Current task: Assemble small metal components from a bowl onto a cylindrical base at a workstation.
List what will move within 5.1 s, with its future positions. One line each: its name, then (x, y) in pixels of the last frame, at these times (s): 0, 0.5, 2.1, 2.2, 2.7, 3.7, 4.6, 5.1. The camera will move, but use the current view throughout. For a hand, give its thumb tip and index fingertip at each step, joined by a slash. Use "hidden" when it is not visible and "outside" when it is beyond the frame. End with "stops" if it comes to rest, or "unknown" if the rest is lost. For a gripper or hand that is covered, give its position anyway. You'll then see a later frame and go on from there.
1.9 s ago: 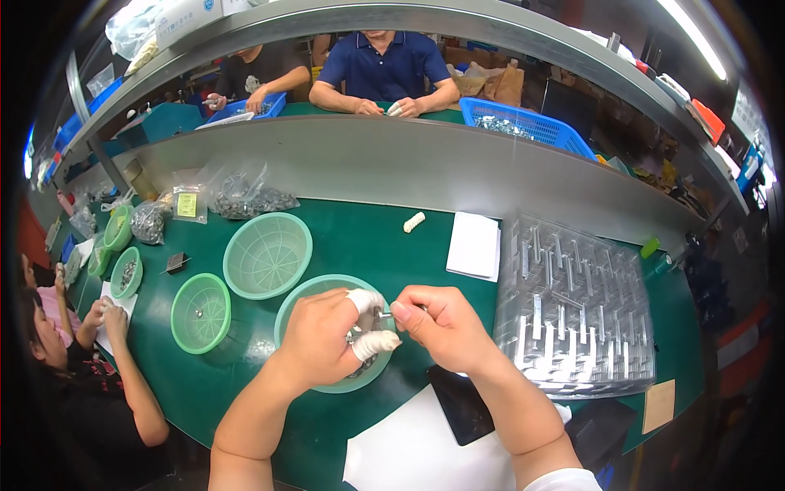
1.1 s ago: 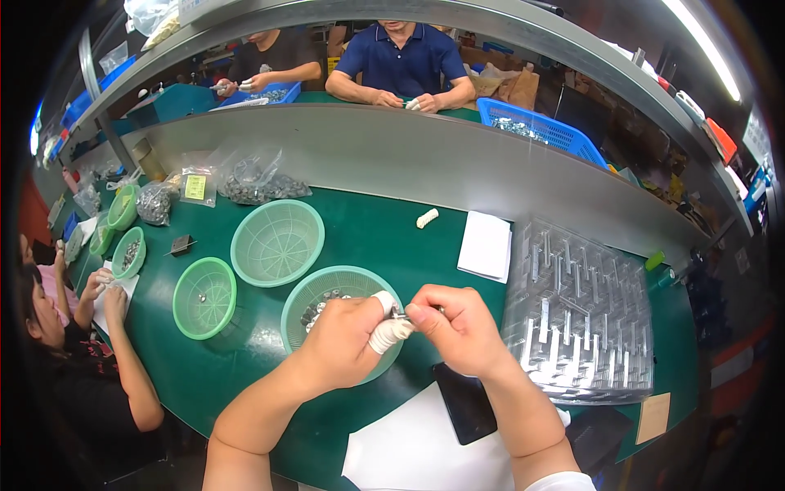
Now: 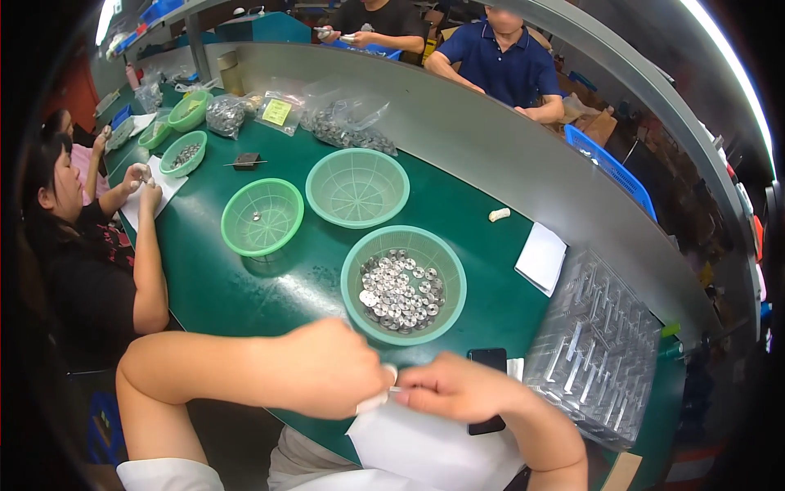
thin metal rod: (395, 389) (455, 383) (482, 272) (480, 272) (477, 284) (485, 279) (486, 268) (481, 283)
small metal disc: hidden hidden (464, 247) (476, 267) (471, 278) (477, 270) (473, 264) (473, 277)
left hand: (365, 392)/(358, 380) (291, 376)/(291, 374) (459, 253)/(462, 243) (468, 265)/(474, 253) (469, 276)/(476, 268) (482, 290)/(487, 268) (452, 280)/(479, 249) (481, 301)/(471, 283)
right hand: (399, 399)/(411, 403) (469, 400)/(485, 400) (492, 274)/(492, 295) (493, 271)/(492, 293) (488, 281)/(487, 299) (494, 276)/(490, 300) (499, 269)/(496, 290) (492, 284)/(491, 296)

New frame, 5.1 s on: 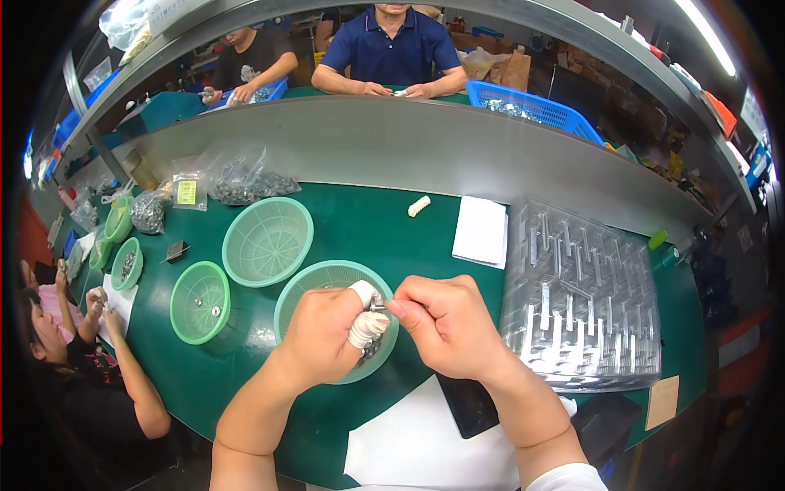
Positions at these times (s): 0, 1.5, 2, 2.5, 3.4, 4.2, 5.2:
thin metal rod: (381, 307) (350, 368) (352, 384) (355, 401) (367, 346) (367, 350) (366, 317)
small metal disc: (374, 302) hidden hidden hidden hidden hidden (286, 240)
left hand: (392, 323)/(376, 309) (332, 388)/(323, 380) (327, 421)/(311, 412) (280, 412)/(274, 424) (190, 307)/(190, 294) (187, 313)/(190, 303) (325, 320)/(330, 289)
right hand: (392, 304)/(400, 316) (357, 378)/(368, 382) (345, 416)/(370, 419) (373, 406)/(393, 404) (373, 359)/(400, 367) (373, 363)/(402, 370) (377, 328)/(384, 333)

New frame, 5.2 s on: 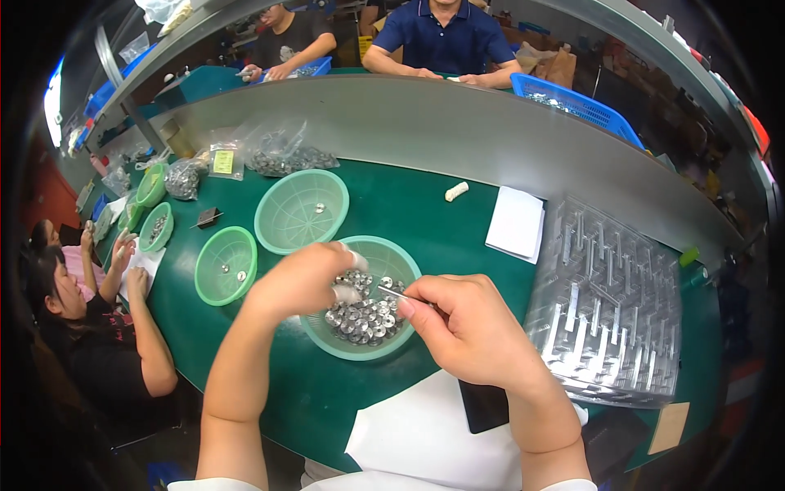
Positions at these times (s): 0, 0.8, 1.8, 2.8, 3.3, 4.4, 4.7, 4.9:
thin metal rod: (395, 293) (393, 297) (407, 291) (403, 276) (416, 266) (408, 283) (401, 286) (402, 285)
small metal disc: hidden hidden hidden (393, 271) (402, 254) (397, 283) stops
left hand: (354, 295)/(362, 265) (360, 318)/(381, 283) (367, 309)/(383, 298) (398, 274)/(403, 266) (393, 264)/(402, 256) (409, 294)/(404, 266) (409, 303)/(390, 285) (413, 296)/(388, 280)
right hand: (405, 305)/(411, 312) (411, 308)/(414, 312) (413, 303)/(412, 304) (416, 284)/(416, 291) (424, 279)/(426, 283) (420, 280)/(427, 304) (418, 286)/(423, 297) (418, 288)/(426, 300)

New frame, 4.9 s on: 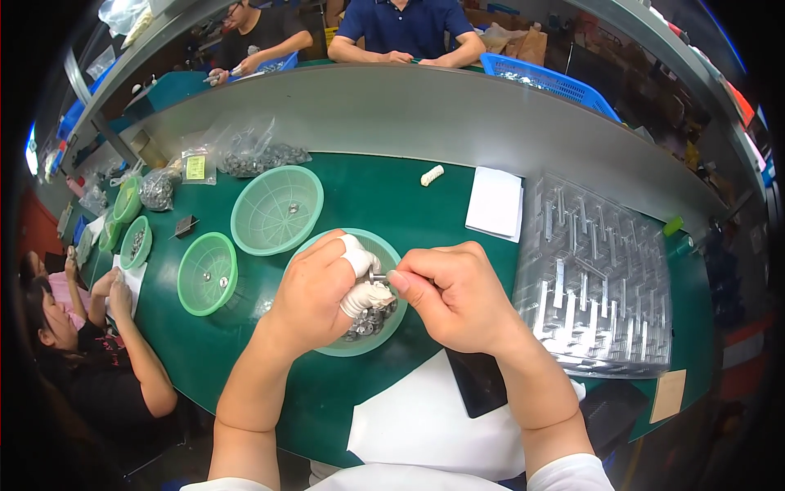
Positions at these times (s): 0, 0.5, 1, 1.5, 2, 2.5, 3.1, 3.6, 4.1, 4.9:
thin metal rod: (380, 276) (381, 274) (396, 283) (408, 295) (370, 380) (342, 439) (360, 389) (366, 319) (393, 284) (381, 256)
small metal disc: (372, 275) (372, 270) (396, 285) (412, 290) hidden hidden hidden hidden (302, 209) (302, 209)
left hand: (393, 286)/(365, 272) (386, 287)/(374, 291) (402, 302)/(381, 280) (416, 325)/(376, 293) (343, 372)/(334, 364) (331, 445)/(315, 435) (273, 397)/(251, 391) (282, 216)/(279, 211) (343, 280)/(355, 259) (345, 238)/(356, 229)
right hand: (397, 278)/(407, 289) (396, 276)/(405, 291) (401, 282)/(417, 306) (405, 286)/(418, 311) (377, 368)/(391, 371) (339, 449)/(356, 448) (369, 403)/(405, 405) (365, 337)/(395, 343) (389, 301)/(415, 315) (389, 264)/(399, 282)

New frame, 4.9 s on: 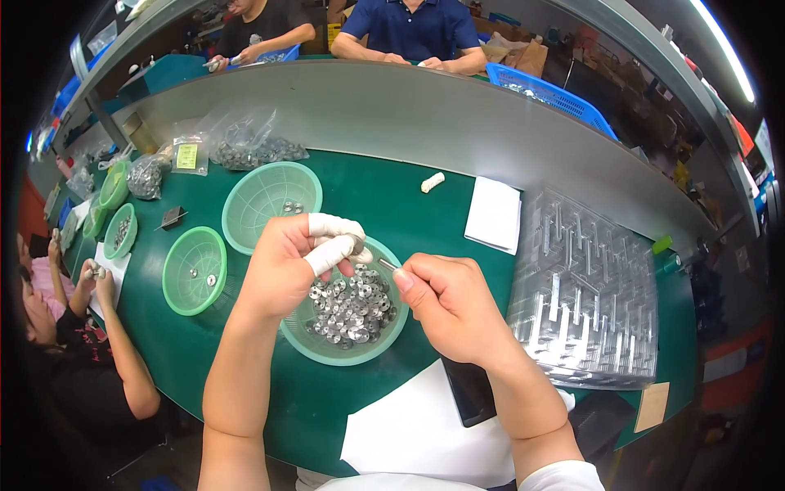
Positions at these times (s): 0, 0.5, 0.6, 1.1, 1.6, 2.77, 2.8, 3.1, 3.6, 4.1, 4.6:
thin metal rod: (389, 265) (392, 263) (391, 262) (408, 254) (403, 284) (425, 277) (425, 277) (431, 275) (406, 279) (404, 264) (399, 256)
small metal disc: (357, 245) (372, 250) (378, 250) (399, 252) (391, 284) (394, 294) (392, 296) (295, 224) hidden hidden hidden
left hand: (351, 244)/(363, 236) (361, 248)/(377, 237) (367, 253)/(382, 241) (386, 284)/(404, 237) (385, 296)/(392, 265) (392, 246)/(422, 275) (392, 248)/(421, 275) (287, 190)/(308, 192) (175, 211)/(192, 207) (355, 298)/(358, 279) (373, 258)/(381, 234)
right hand: (398, 275)/(405, 293) (407, 270)/(404, 283) (405, 272)/(403, 286) (420, 263)/(424, 274) (415, 276)/(418, 312) (418, 262)/(420, 260) (419, 262)/(422, 259) (439, 250)/(440, 252) (420, 263)/(417, 262) (414, 263)/(432, 268) (410, 262)/(418, 278)

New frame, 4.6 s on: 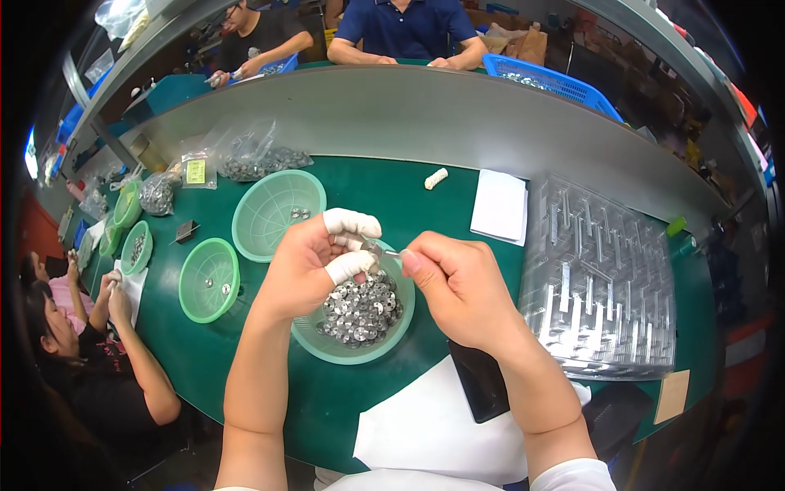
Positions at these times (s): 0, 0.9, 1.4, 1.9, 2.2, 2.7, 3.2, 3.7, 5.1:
thin metal rod: (392, 254) (395, 268) (396, 268) (397, 271) (398, 272) (399, 275) (400, 275) (399, 277) (411, 270)
small metal disc: (373, 249) (385, 267) (384, 266) (381, 259) (380, 259) (387, 273) (388, 275) (390, 274) hidden
left hand: (370, 258)/(376, 234) (388, 286)/(386, 244) (404, 285)/(386, 251) (403, 276)/(383, 261) (394, 265)/(378, 273) (400, 287)/(383, 268) (402, 291)/(389, 260) (414, 298)/(375, 287) (407, 287)/(399, 264)
right hand: (403, 259)/(414, 275) (400, 266)/(405, 293) (404, 266)/(424, 283) (401, 263)/(411, 285) (398, 264)/(412, 282) (405, 268)/(420, 293) (408, 263)/(421, 291) (403, 271)/(420, 294) (414, 260)/(426, 296)

